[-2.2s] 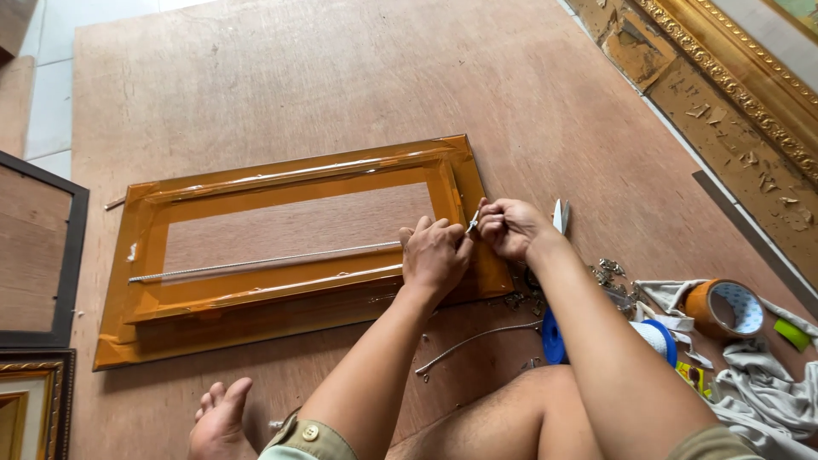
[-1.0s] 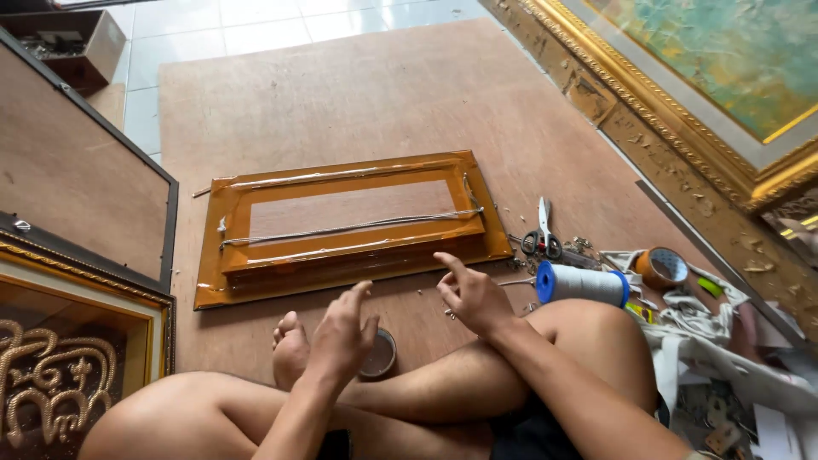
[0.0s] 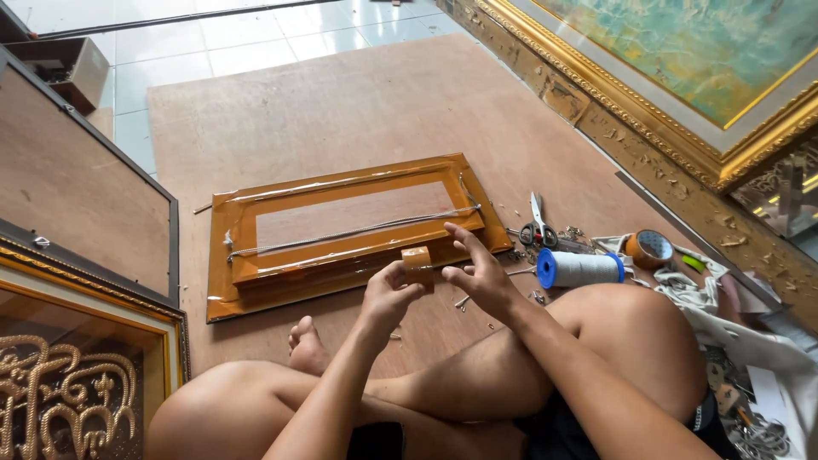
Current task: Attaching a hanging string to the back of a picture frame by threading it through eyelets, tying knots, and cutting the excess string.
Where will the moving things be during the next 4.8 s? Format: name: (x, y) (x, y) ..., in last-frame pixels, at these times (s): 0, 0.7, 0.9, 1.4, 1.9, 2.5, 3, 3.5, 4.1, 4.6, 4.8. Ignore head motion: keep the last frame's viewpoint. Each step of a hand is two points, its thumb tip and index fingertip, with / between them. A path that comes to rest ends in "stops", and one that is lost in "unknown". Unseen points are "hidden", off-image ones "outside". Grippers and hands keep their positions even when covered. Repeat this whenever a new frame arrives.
thin roll of brown packing tape: (417, 268) (403, 276) (403, 280) (415, 290) (411, 290) (405, 292) (406, 291) (418, 304) (422, 274) (422, 269) (420, 262)
left hand: (427, 294)/(425, 267) (412, 304)/(415, 294) (409, 306)/(416, 302) (426, 307)/(424, 309) (421, 307)/(420, 306) (424, 303)/(415, 304) (415, 302)/(410, 302) (439, 282)/(438, 271) (428, 257)/(421, 239) (433, 253)/(425, 235) (434, 247)/(425, 226)
right hand: (442, 271)/(445, 225) (421, 289)/(417, 269) (426, 279)/(424, 275) (430, 284)/(435, 283) (424, 285)/(432, 284) (417, 282)/(413, 272) (415, 283)/(415, 285) (430, 263)/(424, 251) (522, 223)/(531, 213) (527, 238)/(552, 224) (528, 220)/(538, 216)

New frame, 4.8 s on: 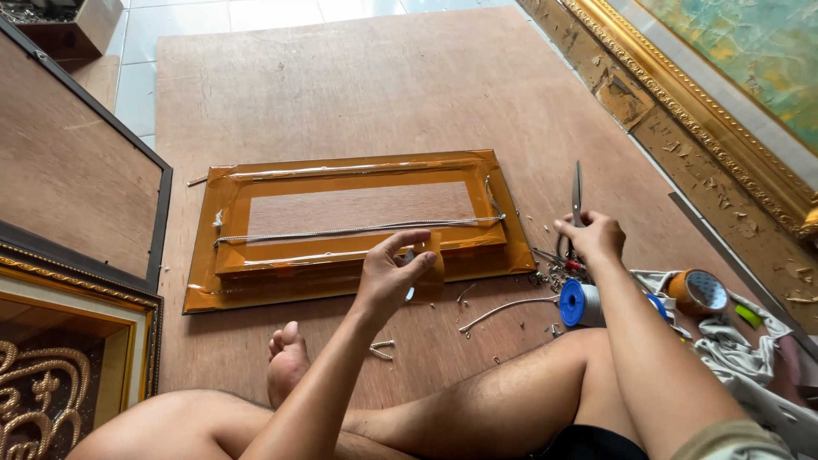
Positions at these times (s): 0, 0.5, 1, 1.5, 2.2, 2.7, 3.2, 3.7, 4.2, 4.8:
thin roll of brown packing tape: (426, 275) (389, 272) (388, 270) (402, 285) (400, 284) (393, 284) (388, 280) (386, 282) (385, 284) (379, 298)
black-handled scissors: (575, 222) (488, 237) (470, 258) (464, 271) (461, 269) (461, 267) (466, 265) (464, 266) (461, 268) (464, 274)
small piece of brown tape: hidden hidden hidden hidden hidden hidden hidden hidden (398, 250) (406, 229)
left hand: (444, 257)/(436, 231) (412, 254)/(408, 226) (403, 252)/(403, 219) (422, 278)/(427, 244) (419, 275)/(422, 237) (413, 269)/(418, 233) (411, 269)/(415, 231) (410, 266)/(415, 226) (414, 270)/(421, 225) (402, 274)/(406, 220)
right hand: (555, 228)/(567, 224) (481, 261)/(479, 257) (484, 287)/(470, 252) (482, 295)/(462, 265) (479, 293)/(463, 269) (481, 292)/(467, 271) (487, 290)/(472, 271) (484, 290)/(469, 271) (482, 291)/(467, 270) (480, 302)/(464, 279)

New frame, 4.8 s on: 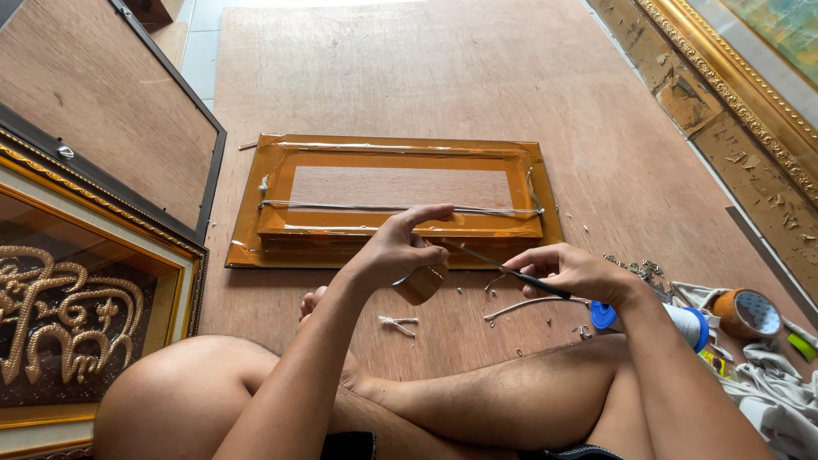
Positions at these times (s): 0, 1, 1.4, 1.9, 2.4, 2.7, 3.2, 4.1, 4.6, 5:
thin roll of brown packing tape: (419, 280) (463, 344) stops
black-handled scissors: (505, 268) (477, 315) (482, 310) stops
small piece of brown tape: (454, 215) (481, 216) (501, 226) (574, 173) (562, 172) (537, 179) (535, 194) stops
left hand: (445, 259)/(454, 207) (465, 275)/(470, 201) (473, 282)/(481, 209) (516, 218)/(531, 202) (524, 202)/(523, 200) (515, 203)/(514, 200) (519, 193)/(516, 192) stops
right hand: (519, 298)/(505, 274) (479, 278)/(469, 281) (516, 216)/(516, 224) (587, 172)/(579, 178) (568, 164)/(570, 173) (536, 173)/(548, 168) (534, 192)/(535, 170) (524, 203)/(524, 173) (521, 198)/(527, 171) (525, 197)/(534, 173)

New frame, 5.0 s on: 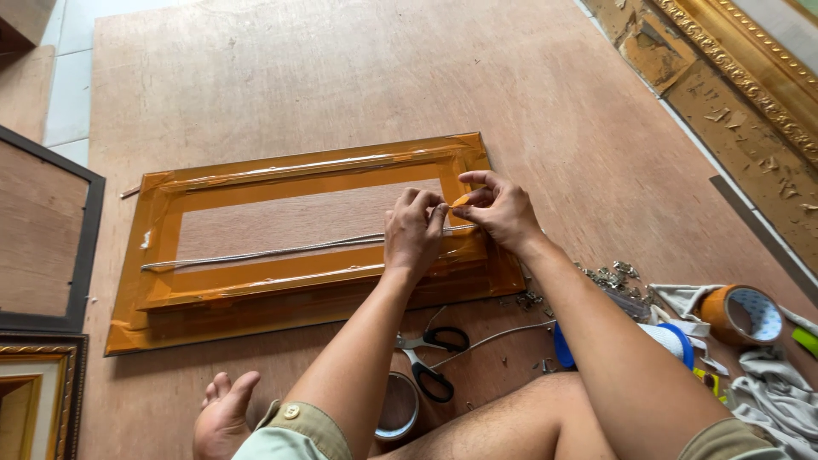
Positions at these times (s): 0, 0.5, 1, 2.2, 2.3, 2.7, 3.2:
small piece of brown tape: (461, 202) (470, 210) (461, 217) (462, 226) (458, 227) (452, 223) (453, 222)
left hand: (446, 207)/(441, 210) (450, 218)/(447, 217) (452, 234)/(451, 225) stops
right hand: (449, 214)/(458, 181) (467, 221)/(466, 189) (464, 226)/(458, 193) (462, 230)/(456, 223) (458, 238)/(456, 227) (463, 229)/(458, 223) (456, 216)/(453, 210)

